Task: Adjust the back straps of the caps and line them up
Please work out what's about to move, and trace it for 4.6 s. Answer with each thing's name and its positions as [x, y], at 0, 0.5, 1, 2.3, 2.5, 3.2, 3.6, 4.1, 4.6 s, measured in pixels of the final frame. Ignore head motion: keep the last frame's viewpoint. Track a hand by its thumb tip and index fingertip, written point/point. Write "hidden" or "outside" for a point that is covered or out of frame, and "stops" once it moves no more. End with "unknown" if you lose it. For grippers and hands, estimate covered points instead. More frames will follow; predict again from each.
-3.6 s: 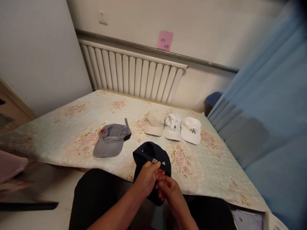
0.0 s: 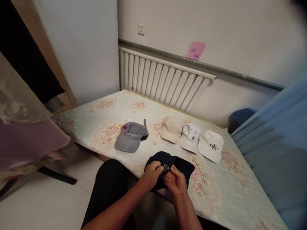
left hand: [162, 167]/[160, 173] [164, 169]/[161, 173] [164, 172]/[161, 174] [165, 173]/[162, 173] [166, 173]/[162, 173] [165, 173]/[161, 176] [165, 172]/[161, 175] [162, 171]/[160, 173] [150, 165]/[151, 165]
right hand: [170, 168]/[170, 165] [169, 170]/[169, 165] [169, 170]/[169, 166] [169, 170]/[169, 165] [169, 170]/[168, 165] [166, 170]/[168, 166] [165, 170]/[166, 166] [168, 167]/[167, 171] [171, 163]/[169, 164]

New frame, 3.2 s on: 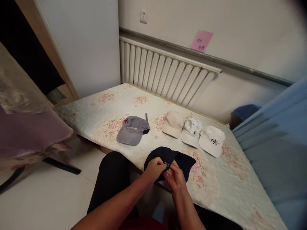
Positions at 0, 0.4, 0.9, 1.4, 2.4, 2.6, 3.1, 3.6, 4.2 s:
dark navy baseball cap: [170, 164] [169, 163] [169, 162] [168, 162] [181, 155] [182, 156] [181, 157] stops
left hand: [166, 165]/[163, 168] [166, 164]/[163, 167] [163, 164]/[161, 165] [152, 158]/[152, 157] [165, 150]/[166, 137] [167, 150]/[168, 138] [166, 148]/[168, 136] [165, 147]/[168, 136] [165, 150]/[169, 139]
right hand: [167, 163]/[169, 159] [166, 162]/[167, 158] [169, 160]/[168, 163] [172, 156]/[171, 157] [199, 152]/[203, 147] [201, 151]/[204, 149] [201, 152]/[196, 146] [204, 152]/[195, 144] [201, 151]/[194, 145]

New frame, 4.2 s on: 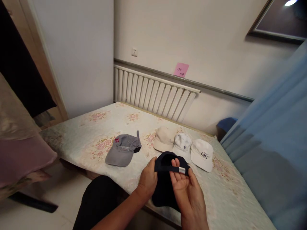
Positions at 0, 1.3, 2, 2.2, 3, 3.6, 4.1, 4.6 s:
dark navy baseball cap: [169, 178] [175, 175] [177, 180] [182, 179] [182, 175] [181, 171] [182, 171] [183, 172]
left hand: [155, 169]/[159, 157] [161, 168]/[164, 155] [166, 168]/[169, 156] [171, 169]/[172, 158] [164, 176]/[166, 162] [167, 182]/[164, 163] [168, 181]/[166, 164] [159, 185]/[164, 170]
right hand: [187, 167]/[181, 161] [192, 168]/[183, 162] [196, 169]/[187, 162] [185, 168]/[180, 162] [185, 168]/[185, 163] [186, 169]/[183, 164] [176, 171]/[179, 164] [185, 173]/[186, 166]

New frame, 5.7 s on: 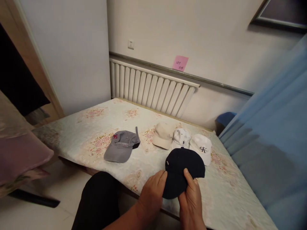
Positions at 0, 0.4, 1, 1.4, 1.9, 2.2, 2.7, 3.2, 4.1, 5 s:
dark navy baseball cap: [182, 170] [182, 173] [178, 175] [177, 175] [172, 177] [169, 179] [166, 181] [166, 181] [166, 181] [184, 190]
left hand: [162, 186]/[168, 173] [159, 185]/[167, 173] [157, 186]/[165, 172] [155, 181]/[157, 171] [156, 166]/[170, 169] [155, 164]/[168, 167] [152, 159]/[166, 163] [148, 156]/[160, 155] [151, 162]/[157, 161] [161, 166]/[170, 168]
right hand: [186, 168]/[187, 163] [192, 168]/[187, 165] [189, 171]/[183, 168] [192, 171]/[186, 169] [186, 175]/[178, 172] [184, 176]/[175, 174] [181, 175]/[172, 173] [182, 176]/[175, 171] [191, 174]/[187, 168] unknown

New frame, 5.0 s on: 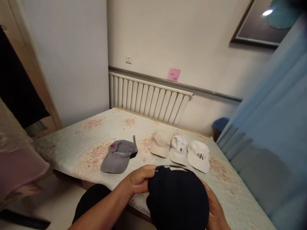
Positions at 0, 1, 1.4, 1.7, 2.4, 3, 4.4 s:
dark navy baseball cap: [178, 198] [181, 210] [177, 212] [179, 208] [179, 182] [175, 186] [174, 188]
left hand: [156, 174]/[165, 176] [167, 182]/[169, 185] [167, 183]/[167, 187] [172, 180]/[171, 186] [173, 161]/[174, 164] [167, 157]/[169, 162] [159, 184]/[159, 183]

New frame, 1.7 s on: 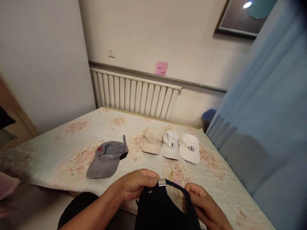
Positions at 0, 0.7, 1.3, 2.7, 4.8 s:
dark navy baseball cap: [166, 210] [170, 178] [167, 182] [166, 184] [186, 182]
left hand: [158, 182]/[156, 187] [163, 158]/[165, 161] [158, 154]/[160, 159] [151, 183]/[151, 182] [168, 159]/[173, 163]
right hand: [187, 195]/[188, 199] [180, 163]/[178, 162] [177, 163]/[176, 162] unknown

